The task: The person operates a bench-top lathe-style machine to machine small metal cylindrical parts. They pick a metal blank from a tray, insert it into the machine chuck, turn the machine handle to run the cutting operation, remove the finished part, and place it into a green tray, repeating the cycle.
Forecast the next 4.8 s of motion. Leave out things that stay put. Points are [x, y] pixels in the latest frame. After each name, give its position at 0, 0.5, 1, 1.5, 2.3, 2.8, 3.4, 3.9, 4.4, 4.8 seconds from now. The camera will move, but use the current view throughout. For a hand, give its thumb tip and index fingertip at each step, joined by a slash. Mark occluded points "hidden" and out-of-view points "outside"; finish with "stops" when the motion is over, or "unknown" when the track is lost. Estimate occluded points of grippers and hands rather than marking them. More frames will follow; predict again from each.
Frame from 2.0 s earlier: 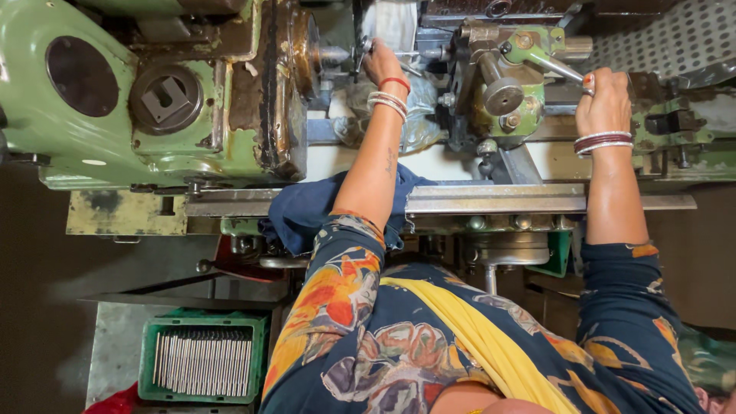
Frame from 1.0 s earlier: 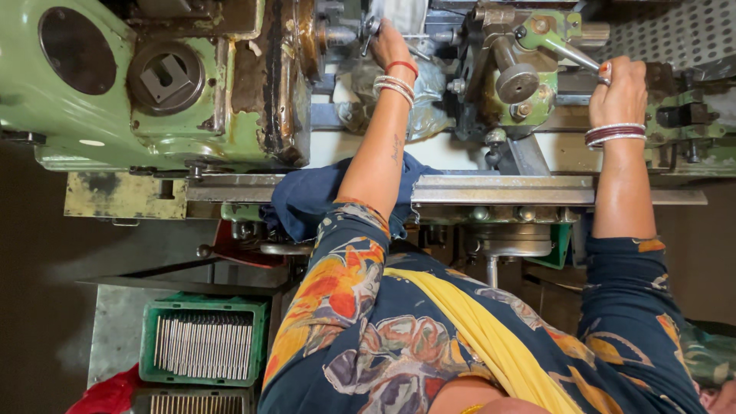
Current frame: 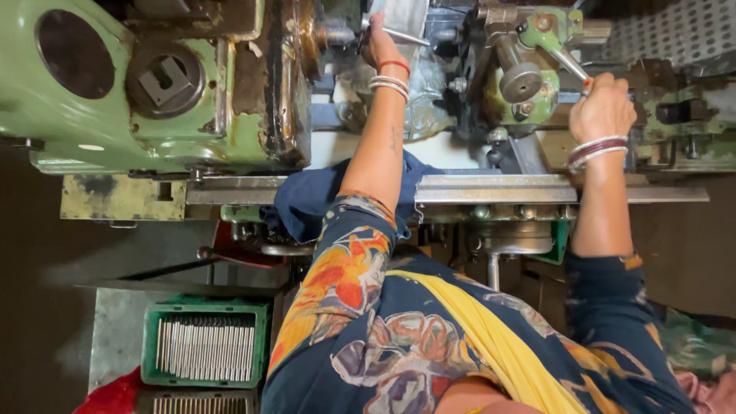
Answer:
tailstock lever with black knob: [563, 58] [580, 45] [567, 59] [555, 70] stops
slim steel rod: [397, 34] [399, 58] [397, 52] hidden hidden [277, 268] [259, 290] [246, 306] hidden hidden
slim steel rod: [402, 45] [397, 42] [397, 35] [371, 35] stops
steel driving dog clamp: [365, 25] hidden hidden hidden [145, 182] [279, 264] [259, 271] [368, 240] [382, 225] [380, 228]
steel driving dog clamp: [370, 31] [367, 37] [361, 34] [343, 32] stops
small metal clamp key: hidden hidden hidden hidden [448, 240] [293, 257] hidden hidden [399, 224] [399, 229]
left hand: outside [365, 8]/[379, 17] [362, 0]/[377, 5] [420, 26]/[410, 32] [144, 179]/[130, 175] [287, 262]/[273, 251] [274, 267]/[263, 259] [244, 310]/[234, 302] [156, 377]/[142, 363] [240, 403]/[240, 397]
right hand: [593, 93]/[600, 87] [622, 66]/[619, 60] [593, 91]/[600, 82] outside [443, 243]/[443, 237] [293, 249]/[290, 255] [279, 263]/[277, 265] [377, 236]/[381, 246] [405, 224]/[408, 233] [402, 225]/[407, 235]

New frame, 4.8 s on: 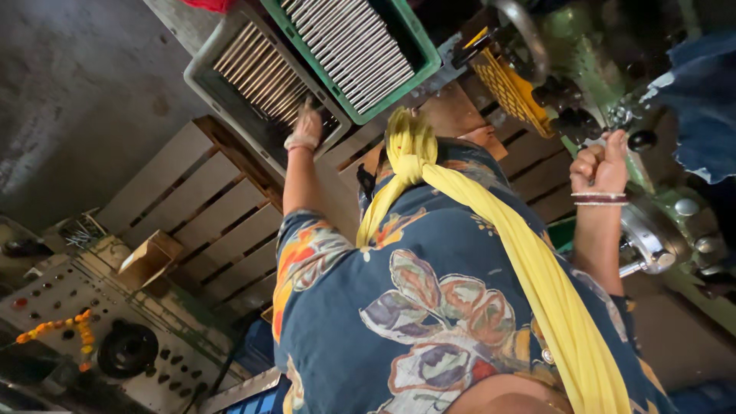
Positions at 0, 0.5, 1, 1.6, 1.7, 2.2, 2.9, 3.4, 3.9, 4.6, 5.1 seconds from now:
slim steel rod: hidden hidden [276, 81] [489, 81] [487, 80] [499, 62] [518, 33] hidden hidden outside outside
steel driving dog clamp: [620, 116] [613, 108] [579, 111] [523, 40] [523, 40] [507, 75] [529, 60] outside outside outside outside
small metal clamp key: [613, 131] [610, 122] hidden hidden hidden hidden [538, 102] [667, 154] outside outside outside
left hand: [315, 106]/[318, 102] [324, 112]/[325, 111] [278, 65]/[281, 57] [516, 63]/[530, 28] [514, 59]/[527, 28] [522, 90]/[535, 57] [564, 72]/[532, 57] [625, 3]/[584, 5] outside outside outside
right hand: [624, 132]/[610, 142] [620, 121]/[606, 132] [591, 121]/[579, 130] [532, 61]/[520, 72] [535, 60]/[526, 69] [525, 66]/[513, 85] [542, 98]/[527, 110] [664, 157]/[653, 153] outside outside outside

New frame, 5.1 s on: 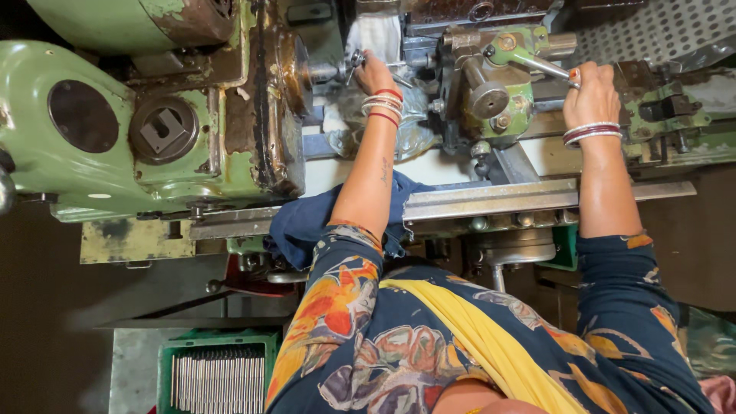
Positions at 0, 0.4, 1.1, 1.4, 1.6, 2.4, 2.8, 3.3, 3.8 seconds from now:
slim steel rod: [389, 64] [389, 64] [389, 64] [372, 63] [383, 88] [383, 80] [384, 88] hidden hidden
slim steel rod: [390, 77] [391, 74] [392, 73] [387, 75] [385, 76] [378, 67] [376, 67] [378, 63] hidden
steel driving dog clamp: [357, 60] [357, 57] [361, 58] [358, 67] [355, 72] [344, 70] [343, 72] [350, 67] hidden
steel driving dog clamp: [345, 71] [345, 71] [345, 71] [346, 59] hidden hidden hidden hidden [209, 304]
left hand: [358, 40]/[364, 53] [361, 39]/[367, 53] [363, 35]/[369, 50] [348, 35]/[360, 33] [351, 47]/[369, 52] [336, 41]/[351, 39] [364, 40]/[369, 50] [414, 77]/[392, 60] [233, 267]/[224, 271]
right hand: [577, 81]/[578, 74] [580, 73]/[581, 71] [585, 76]/[585, 74] [574, 90]/[579, 86] [592, 75]/[586, 69] [571, 102]/[573, 94] unknown

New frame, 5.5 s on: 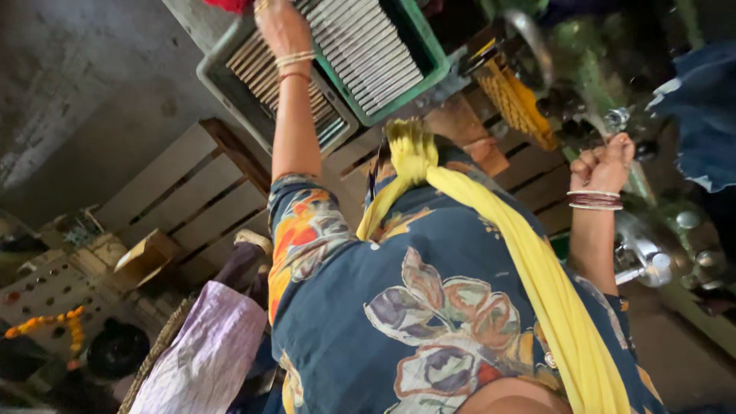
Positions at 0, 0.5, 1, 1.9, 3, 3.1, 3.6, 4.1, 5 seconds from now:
slim steel rod: hidden hidden hidden [411, 59] hidden hidden [628, 44] hidden hidden
steel driving dog clamp: [616, 118] [630, 124] [622, 134] [568, 92] [574, 76] [574, 78] [634, 100] outside outside
small metal clamp key: [618, 133] [630, 138] [623, 148] hidden hidden hidden [596, 109] outside outside
right hand: [625, 135]/[613, 141] [640, 141]/[626, 147] [630, 149]/[620, 154] [570, 112]/[562, 120] [574, 77]/[559, 97] [575, 79]/[557, 108] [608, 102]/[584, 116] outside outside

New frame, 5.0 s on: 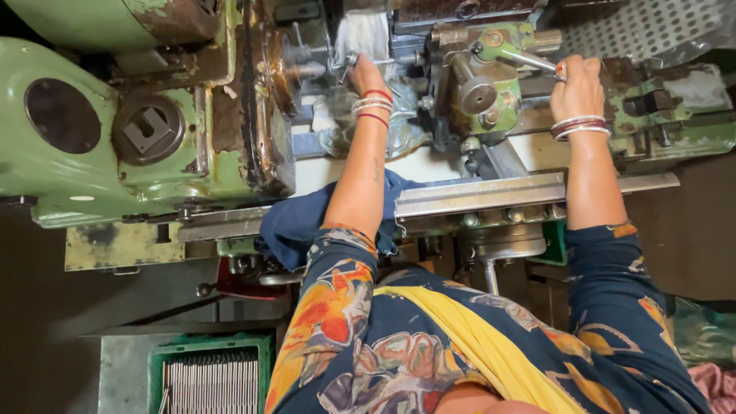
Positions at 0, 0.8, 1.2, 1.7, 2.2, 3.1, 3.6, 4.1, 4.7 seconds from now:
tailstock lever with black knob: [524, 58] [530, 57] [529, 57] [531, 57] [525, 68] [538, 52] [530, 65] [541, 57] [541, 57]
slim steel rod: [379, 62] [379, 62] [379, 62] [379, 62] [363, 61] [370, 83] [372, 76] hidden hidden
slim steel rod: hidden [380, 73] [377, 74] [379, 74] [376, 72] [372, 68] [372, 61] [365, 60] hidden
steel driving dog clamp: [336, 69] [336, 69] [336, 69] [336, 69] [333, 58] hidden hidden hidden [287, 132]
steel driving dog clamp: [352, 60] [347, 57] [344, 57] [345, 57] [344, 60] [342, 64] [339, 63] [337, 65] hidden
left hand: [355, 43]/[358, 53] [349, 36]/[357, 45] [347, 37]/[352, 45] [348, 36]/[355, 45] [330, 30]/[344, 28] [331, 33]/[346, 35] [328, 32]/[349, 38] [387, 54]/[378, 62] [293, 148]/[274, 134]
right hand: [565, 73]/[563, 67] [574, 79]/[571, 72] [571, 77]/[567, 71] [572, 78]/[567, 72] [556, 88]/[561, 87] [586, 65]/[575, 62] [563, 95]/[568, 74] outside [520, 226]/[531, 221]

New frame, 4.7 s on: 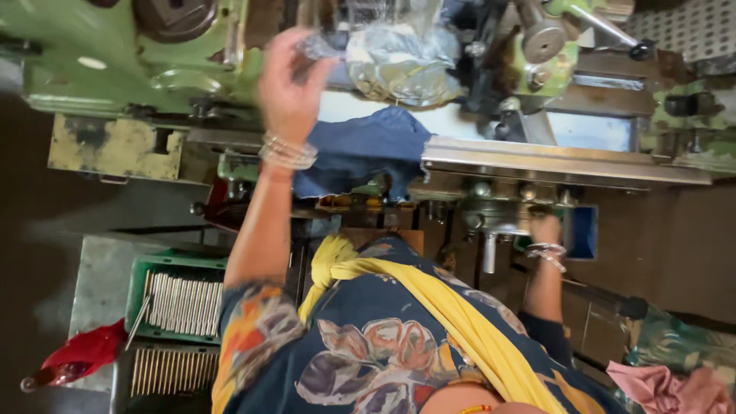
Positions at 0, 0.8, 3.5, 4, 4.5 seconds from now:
steel driving dog clamp: [315, 47] [315, 201] [396, 185] [388, 179] [402, 189]
left hand: [320, 64]/[302, 43] [316, 207]/[297, 195] unknown
right hand: [521, 206]/[532, 204] [326, 188]/[330, 198] [410, 186]/[409, 194] [403, 180]/[404, 188] [413, 191]/[415, 198]

